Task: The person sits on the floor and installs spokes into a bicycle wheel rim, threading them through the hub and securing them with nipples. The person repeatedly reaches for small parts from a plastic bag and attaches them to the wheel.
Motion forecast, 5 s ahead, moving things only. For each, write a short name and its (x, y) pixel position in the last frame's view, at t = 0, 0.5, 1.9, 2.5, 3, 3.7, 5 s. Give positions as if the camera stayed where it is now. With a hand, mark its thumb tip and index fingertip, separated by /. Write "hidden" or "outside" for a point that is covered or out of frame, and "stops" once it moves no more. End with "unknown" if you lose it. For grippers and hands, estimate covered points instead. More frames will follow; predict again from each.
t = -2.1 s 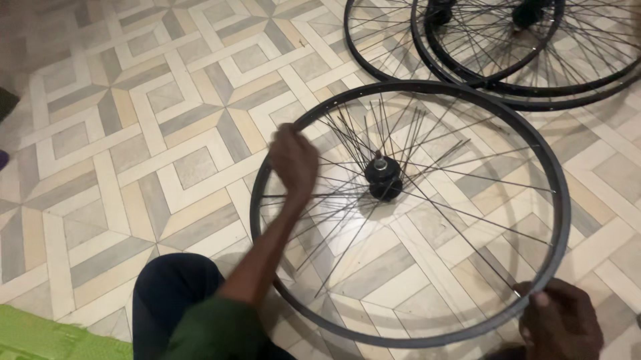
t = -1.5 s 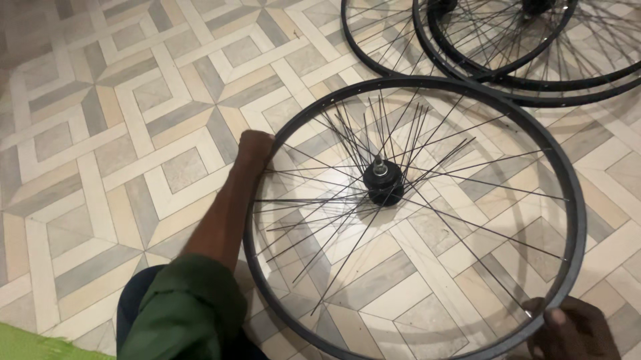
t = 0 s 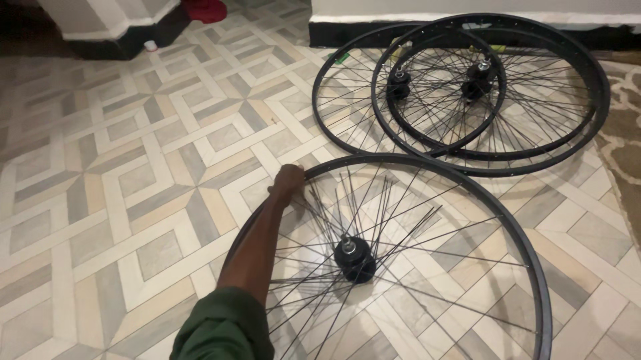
black partly laced bicycle wheel: (384, 287) (388, 287) (377, 284) (376, 279) (372, 282) (368, 281) (363, 288)
left hand: (311, 156)/(310, 170) (311, 177)/(313, 179) (340, 264)/(339, 235) (353, 234)/(353, 217) (329, 281)/(327, 248) (385, 317)/(379, 305) outside

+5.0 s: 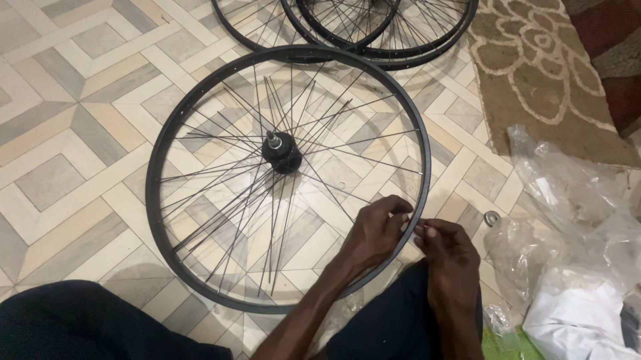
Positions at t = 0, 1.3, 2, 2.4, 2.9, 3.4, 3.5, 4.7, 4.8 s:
left hand: (402, 213)/(407, 207) (404, 216)/(404, 209) (404, 213)/(403, 209) (410, 206)/(411, 192) (411, 207)/(411, 186) (410, 207)/(408, 189) (410, 203)/(408, 190) (408, 204)/(413, 182) (406, 203)/(411, 184)
right hand: (429, 230)/(427, 224) (415, 224)/(416, 218) (417, 222)/(413, 216) (415, 225)/(416, 213) stops

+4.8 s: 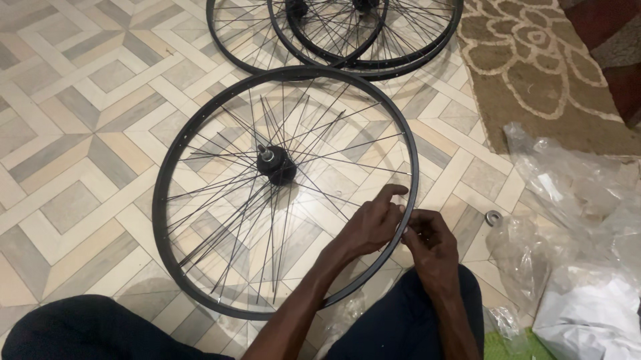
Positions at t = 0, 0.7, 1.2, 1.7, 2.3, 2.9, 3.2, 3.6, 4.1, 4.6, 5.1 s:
left hand: (397, 210)/(402, 191) (397, 209)/(394, 185) (377, 240)/(375, 238) (385, 240)/(369, 229) (380, 239)/(367, 230) (378, 236)/(369, 231) (375, 234)/(368, 233) (375, 234)/(368, 234) (373, 239)/(367, 236) stops
right hand: (405, 229)/(408, 218) (408, 228)/(408, 217) (424, 225)/(430, 212) outside outside outside outside outside outside outside outside

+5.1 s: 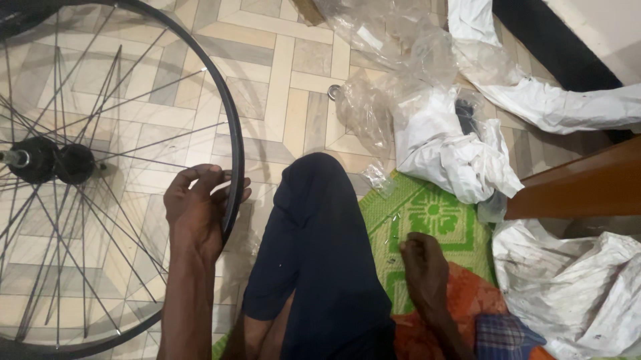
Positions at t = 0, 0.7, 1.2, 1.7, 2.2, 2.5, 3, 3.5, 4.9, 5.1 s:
black partly laced bicycle wheel: (70, 175) (59, 179) (60, 182) (64, 179) (63, 177) (63, 180) (79, 174) (82, 172) (86, 181) (87, 180)
handful of small silver spoke nipples: hidden hidden hidden (407, 232) (426, 234) (399, 221) (347, 196) (281, 164) (274, 156) (273, 154)
left hand: (216, 168)/(212, 169) (228, 167)/(215, 163) (227, 167)/(216, 162) (225, 166)/(215, 164) (224, 167)/(215, 164) (224, 163)/(216, 161) (218, 156)/(218, 158) (217, 152)/(221, 156) (228, 154)/(224, 168) (233, 152)/(231, 169)
right hand: (406, 248)/(413, 241) (385, 240)/(380, 223) (401, 269)/(383, 245) (398, 231)/(399, 225) (412, 231)/(411, 226) (402, 213)/(400, 211) (265, 166)/(266, 159) (261, 169)/(261, 162) (254, 165)/(251, 157) (252, 163)/(248, 155)

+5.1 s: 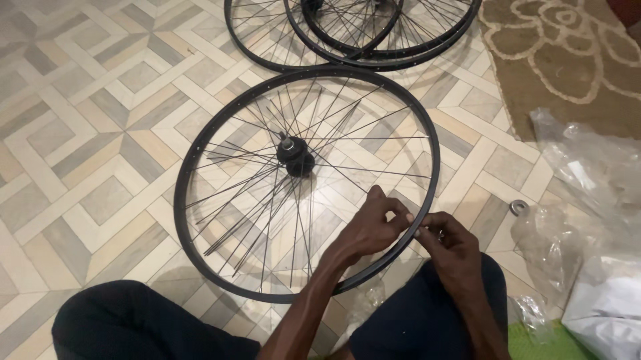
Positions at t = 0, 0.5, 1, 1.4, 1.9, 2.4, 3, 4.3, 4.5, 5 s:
left hand: (415, 216)/(402, 228) (412, 211)/(398, 227) (413, 217)/(401, 228) (410, 214)/(398, 227) (410, 215)/(396, 227) (411, 218)/(400, 225) (330, 185)/(310, 166) (335, 194)/(321, 181) (336, 195)/(329, 183) (366, 219)/(343, 203)
right hand: (418, 232)/(418, 223) (417, 234)/(418, 224) (416, 235)/(417, 228) (411, 236)/(415, 228) (411, 236)/(414, 231) (415, 238)/(419, 229) (427, 223)/(426, 219) (444, 238)/(439, 229) (438, 233)/(434, 230) (440, 219)/(438, 213)

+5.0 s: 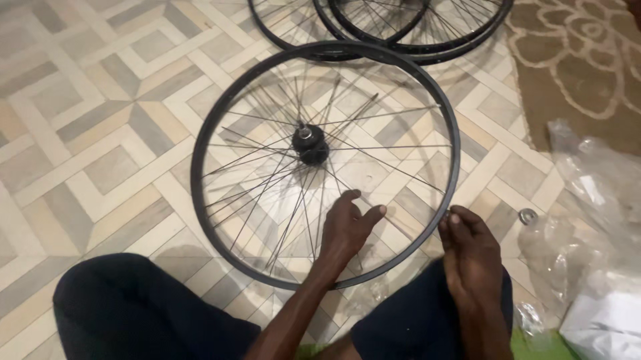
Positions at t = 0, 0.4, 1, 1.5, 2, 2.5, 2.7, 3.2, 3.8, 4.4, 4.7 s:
black partly laced bicycle wheel: (325, 165) (318, 162) (313, 162) (310, 164) (310, 165) (311, 164) (311, 163) (319, 169) stops
left hand: (382, 212)/(357, 195) (399, 219)/(395, 200) (416, 224)/(428, 214) (419, 216)/(426, 208) (419, 219)/(425, 209) (416, 217)/(423, 211) (414, 218)/(420, 211) (426, 217)/(432, 195) (430, 211)/(437, 185) (433, 208)/(436, 183) (437, 199)/(438, 181)
right hand: (455, 219)/(453, 212) (458, 217)/(450, 208) (468, 237)/(459, 228) (457, 238)/(456, 231) (434, 239)/(441, 234) (441, 240)/(445, 232) (440, 238)/(446, 231) (438, 232)/(441, 224) (433, 231)/(435, 223) (434, 228)/(434, 221) (452, 222)/(451, 215)

